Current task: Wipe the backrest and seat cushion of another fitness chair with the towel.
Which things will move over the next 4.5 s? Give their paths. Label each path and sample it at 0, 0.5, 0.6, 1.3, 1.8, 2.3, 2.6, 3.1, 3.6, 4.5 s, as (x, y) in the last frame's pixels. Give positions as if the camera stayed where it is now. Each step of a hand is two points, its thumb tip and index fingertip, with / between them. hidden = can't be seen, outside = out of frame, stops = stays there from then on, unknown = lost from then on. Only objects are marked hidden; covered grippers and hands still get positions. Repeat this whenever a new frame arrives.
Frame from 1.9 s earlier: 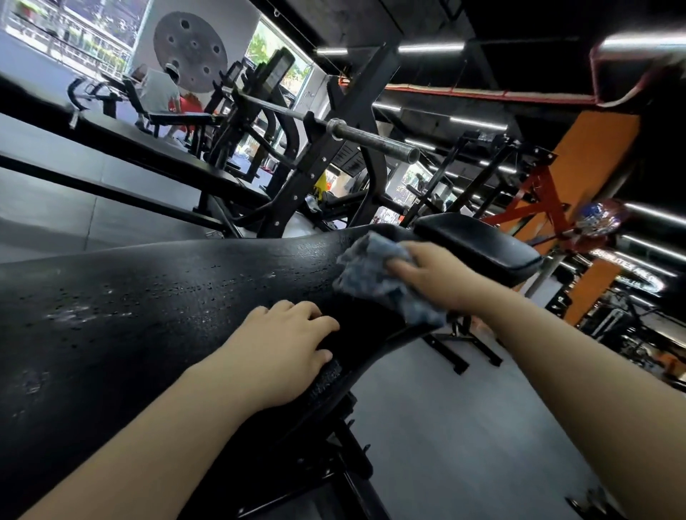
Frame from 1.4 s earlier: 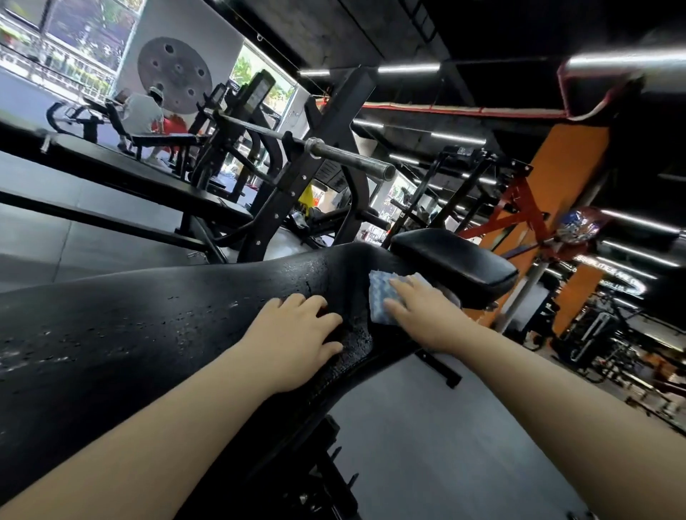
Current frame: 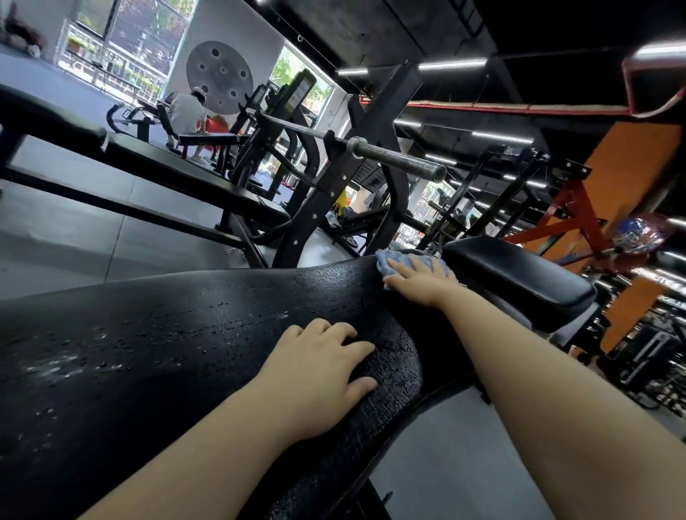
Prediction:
blue patterned towel: (409, 267) (317, 304) (316, 311) (340, 337) (426, 321) (308, 342) (197, 429) outside outside outside
left hand: (381, 369)/(383, 329) (316, 410)/(314, 356) (318, 416)/(315, 359) (297, 428)/(298, 371) (297, 426)/(297, 374) (189, 471)/(203, 411) outside/(6, 462) outside outside outside
right hand: (385, 278)/(390, 257) (279, 319)/(275, 296) (278, 330)/(273, 303) (297, 359)/(295, 321) (382, 327)/(385, 297) (250, 365)/(261, 319) (79, 515)/(119, 410) outside outside (17, 498)/(62, 484)

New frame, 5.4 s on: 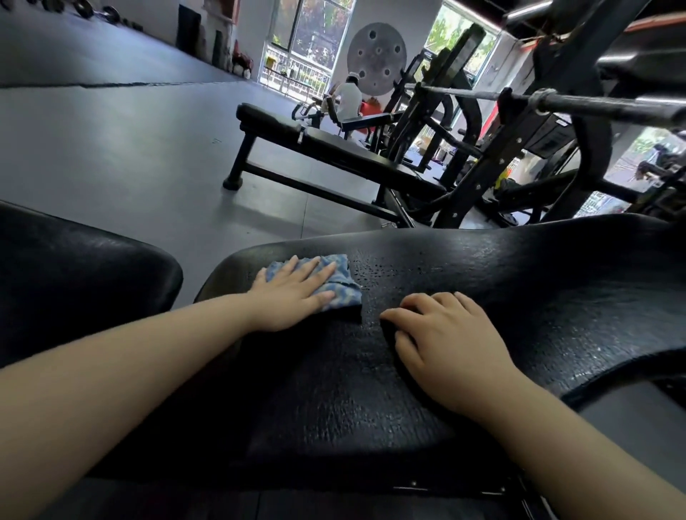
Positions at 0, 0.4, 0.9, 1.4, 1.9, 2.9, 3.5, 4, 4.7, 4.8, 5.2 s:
blue patterned towel: (319, 280) (323, 243) (337, 268) (325, 321) (421, 289) (483, 274) (429, 283) (504, 259) (373, 287) (397, 276) (386, 241)
left hand: (330, 293)/(333, 261) (340, 243)/(329, 226) (355, 281)/(352, 252) (328, 261)/(334, 248) (344, 279)/(342, 250) (352, 311)/(357, 276) (356, 299)/(364, 264) (399, 336)/(381, 283) (337, 331)/(322, 271) (334, 333)/(324, 275) (331, 326)/(323, 272)
right hand: (397, 333)/(389, 336) (398, 333)/(393, 337) (396, 331)/(391, 338) (344, 307)/(344, 297) (388, 288)/(394, 259) (446, 283)/(448, 249) (428, 270)/(410, 249) (473, 277)/(484, 245) (359, 300)/(342, 281) (388, 293)/(370, 270) (362, 255)/(364, 236)

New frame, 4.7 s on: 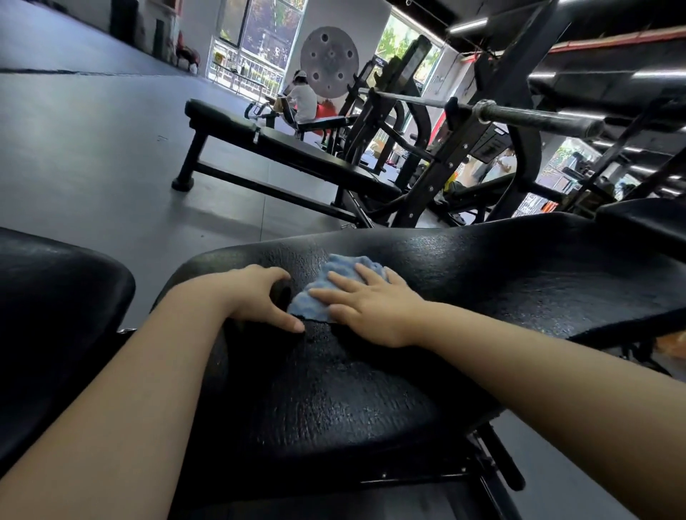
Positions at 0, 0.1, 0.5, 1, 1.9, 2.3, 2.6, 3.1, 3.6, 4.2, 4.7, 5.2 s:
blue patterned towel: (341, 286) (364, 275) (351, 241) (393, 246) (405, 229) (347, 233) (279, 244) (186, 302) (417, 266) (268, 315) (346, 378) (409, 344)
left hand: (307, 332)/(289, 273) (304, 334)/(291, 277) (302, 327)/(289, 274) (272, 335)/(277, 275) (273, 330)/(278, 274) (212, 338)/(224, 277) (166, 306)/(177, 274) (163, 273)/(177, 257) (235, 331)/(234, 303) (199, 319)/(206, 296) (281, 328)/(285, 307) (331, 327)/(340, 306)
right hand: (328, 300)/(310, 282) (356, 291)/(337, 270) (328, 256)/(328, 237) (371, 260)/(376, 235) (378, 233)/(395, 217) (320, 236)/(335, 218) (250, 253)/(258, 230) (113, 371)/(115, 342) (391, 278)/(399, 250) (225, 345)/(228, 311) (346, 430)/(311, 359) (387, 376)/(359, 350)

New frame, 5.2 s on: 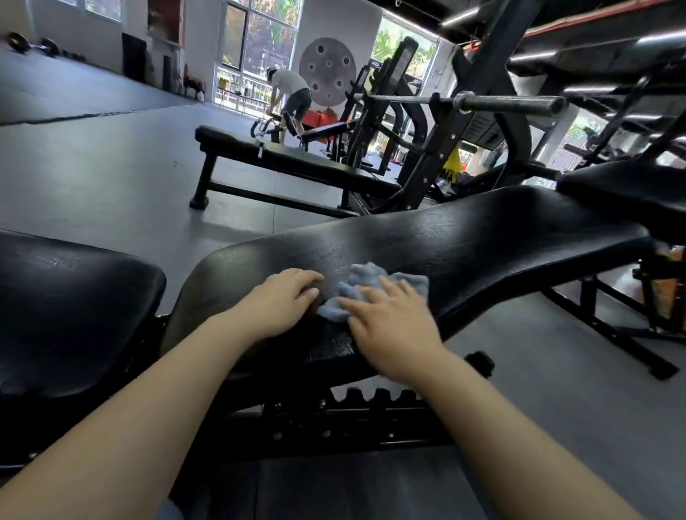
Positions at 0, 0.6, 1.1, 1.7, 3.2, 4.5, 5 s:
blue patterned towel: (371, 292) (541, 249) (590, 237) (584, 212) outside outside outside
left hand: (314, 288)/(323, 274) (399, 286)/(400, 278) (517, 235)/(519, 230) (559, 203)/(565, 196) (625, 210)/(641, 211) (670, 189)/outside outside
right hand: (351, 312)/(337, 303) (518, 256)/(504, 236) (571, 244)/(553, 225) (580, 209)/(563, 192) (661, 226)/(655, 217) outside outside

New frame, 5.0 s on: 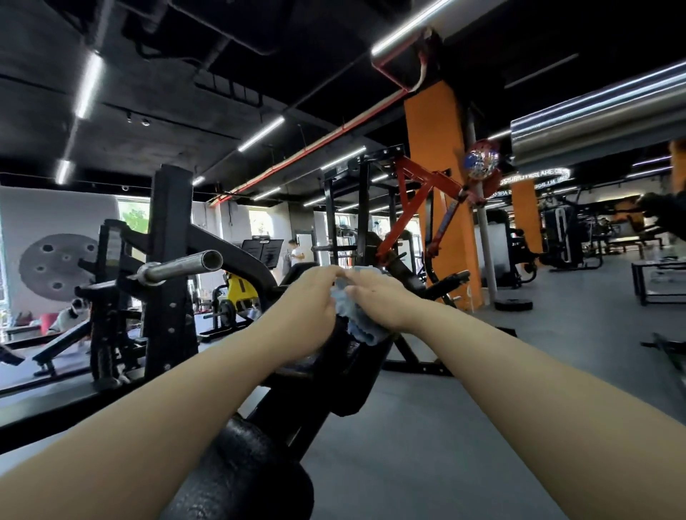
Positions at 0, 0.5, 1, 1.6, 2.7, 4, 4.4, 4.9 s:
blue patterned towel: (358, 308) (399, 299) (386, 289) (376, 287) (318, 380) (342, 315) (303, 324) (307, 305)
left hand: (331, 292)/(352, 267) (381, 291)/(401, 288) (382, 284)/(394, 303) (401, 343)/(405, 322) (254, 380)/(296, 381) (263, 392)/(276, 348) (251, 400)/(267, 352) (233, 407)/(275, 377)
right hand: (348, 285)/(331, 270) (412, 297)/(391, 288) (404, 300)/(385, 304) (439, 346)/(420, 332) (345, 402)/(330, 370) (331, 322)/(330, 299) (278, 354)/(267, 333) (296, 321)/(294, 301)

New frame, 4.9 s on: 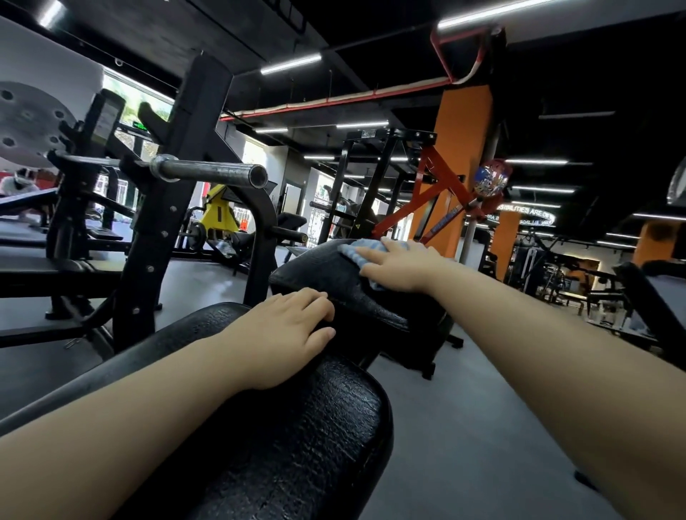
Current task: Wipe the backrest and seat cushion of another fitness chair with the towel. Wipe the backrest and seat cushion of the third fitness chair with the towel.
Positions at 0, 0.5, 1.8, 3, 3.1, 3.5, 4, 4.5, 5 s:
blue patterned towel: (370, 255) (359, 249) (498, 421) hidden hidden hidden hidden hidden hidden
left hand: (333, 329)/(342, 313) (344, 326)/(344, 322) (526, 485)/(503, 476) unknown
right hand: (359, 267)/(353, 247) (351, 254)/(346, 238) (531, 446)/(457, 411) unknown

